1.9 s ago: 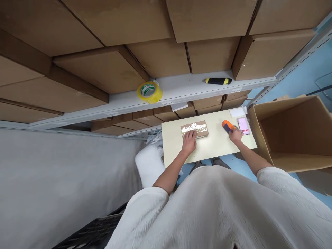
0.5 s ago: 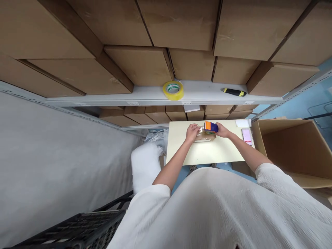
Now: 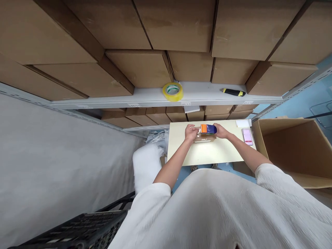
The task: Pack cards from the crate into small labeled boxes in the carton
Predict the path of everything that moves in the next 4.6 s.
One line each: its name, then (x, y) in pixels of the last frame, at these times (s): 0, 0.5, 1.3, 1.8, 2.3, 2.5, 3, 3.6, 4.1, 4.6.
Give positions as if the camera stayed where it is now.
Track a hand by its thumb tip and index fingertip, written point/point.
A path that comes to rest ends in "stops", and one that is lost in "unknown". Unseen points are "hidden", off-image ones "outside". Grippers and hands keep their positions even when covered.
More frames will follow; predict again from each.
orange and blue tape dispenser: (209, 129) (205, 129) (205, 130) (206, 129) (205, 130) (205, 130) (212, 130) (230, 129) (224, 130) (221, 131)
left hand: (200, 129)/(195, 126) (191, 129)/(185, 125) (186, 133)/(181, 131) (192, 134)/(188, 133) (197, 139)/(196, 125) stops
right hand: (212, 135)/(213, 130) (211, 135)/(212, 130) (214, 133)/(212, 129) (214, 133)/(212, 129) (211, 133)/(209, 128) (213, 133)/(209, 128) (221, 132)/(216, 128) (238, 132)/(233, 128) (233, 132)/(228, 129) (229, 133)/(225, 128)

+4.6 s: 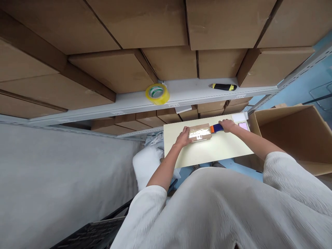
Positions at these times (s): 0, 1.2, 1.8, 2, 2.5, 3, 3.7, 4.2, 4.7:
orange and blue tape dispenser: (217, 128) (215, 135) (222, 123) (209, 110) (192, 90) stops
left hand: (194, 141)/(191, 127) (195, 142)/(191, 127) (194, 140)/(189, 128) (191, 144)/(187, 136) (186, 150)/(184, 144) (189, 148)/(189, 141) (215, 140)/(217, 135) (229, 135)/(231, 131) (233, 132)/(234, 128)
right hand: (225, 130)/(220, 124) (216, 138)/(215, 131) (226, 123)/(226, 125) (216, 111)/(214, 110) (198, 94)/(196, 88) (214, 115)/(211, 109) (242, 135)/(239, 133) (243, 124)/(242, 121) (241, 121)/(240, 118)

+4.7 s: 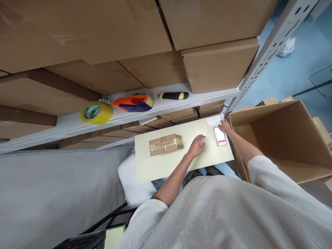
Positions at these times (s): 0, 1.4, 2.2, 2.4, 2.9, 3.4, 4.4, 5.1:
white adhesive label: (214, 120) (209, 119) (201, 120) (197, 121) (189, 128) (171, 134) (163, 144) (166, 144)
left hand: (204, 143)/(206, 137) (208, 124)/(207, 121) (193, 126)/(192, 123) (191, 125)/(188, 123) (187, 128)/(183, 128) (161, 140)/(159, 137) (154, 150)/(148, 147) (156, 150)/(152, 148)
right hand: (219, 126)/(219, 122) (213, 120)/(214, 118) (222, 121)/(222, 121) (223, 123)/(223, 121) (201, 135)/(200, 126) (179, 135)/(180, 134) (168, 145)/(170, 143) (174, 144)/(172, 139)

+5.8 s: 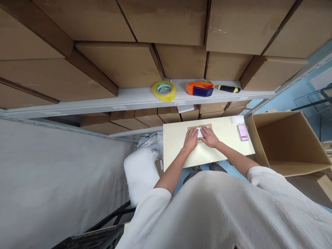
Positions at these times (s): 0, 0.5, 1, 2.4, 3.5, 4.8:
small taped cardboard box: (200, 133) (200, 133) (201, 135) (279, 142) (254, 145) (231, 150)
white adhesive label: (200, 132) (201, 132) (201, 134) (279, 143) (253, 146) (229, 151)
left hand: (196, 138)/(198, 130) (197, 141)/(194, 129) (198, 143)/(199, 128) (269, 146)/(280, 136) (249, 137)/(251, 136) (229, 148)/(229, 147)
right hand: (201, 137)/(200, 130) (203, 140)/(207, 128) (206, 142)/(205, 127) (273, 151)/(286, 138) (252, 153)/(256, 149) (228, 154)/(230, 153)

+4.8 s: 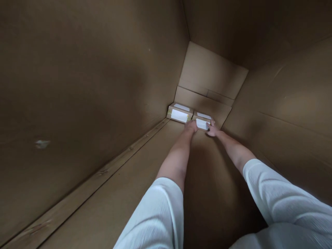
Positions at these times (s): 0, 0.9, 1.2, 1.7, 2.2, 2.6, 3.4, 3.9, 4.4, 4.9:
small taped cardboard box: (203, 122) (210, 137) (210, 137) (210, 137) hidden hidden hidden hidden hidden hidden
white adhesive label: (202, 124) (211, 140) (211, 140) (211, 140) hidden hidden hidden hidden hidden hidden
left hand: (197, 128)/(196, 121) (220, 156)/(218, 139) (228, 211)/(228, 174) unknown
right hand: (206, 133)/(207, 123) (248, 133)/(244, 127) (265, 168)/(256, 154) outside unknown

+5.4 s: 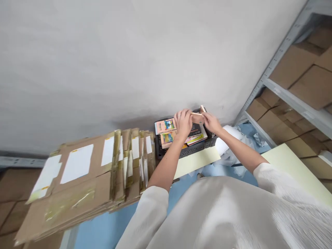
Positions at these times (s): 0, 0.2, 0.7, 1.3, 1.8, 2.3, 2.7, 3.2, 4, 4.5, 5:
pink illustrated card: (197, 118) (226, 119) (285, 160) (290, 168) (279, 166) (281, 168) (287, 172) (277, 164) (277, 164) (279, 165) (273, 158)
left hand: (191, 116)/(193, 111) (222, 118)/(225, 113) (281, 161)/(284, 157) (282, 167)/(282, 167) (270, 166)/(273, 165) (271, 168)/(275, 167) (284, 172)/(283, 173) (272, 162)/(274, 161) (270, 166)/(273, 164) (271, 167)/(274, 166) unknown
right hand: (203, 117)/(199, 114) (234, 120)/(229, 119) (293, 166)/(287, 164) (282, 171)/(280, 167) (278, 174)/(279, 172) (281, 172)/(280, 174) (291, 175)/(287, 176) (281, 173)/(279, 172) (277, 170)/(277, 170) (278, 169)/(280, 172) (273, 165)/(271, 164)

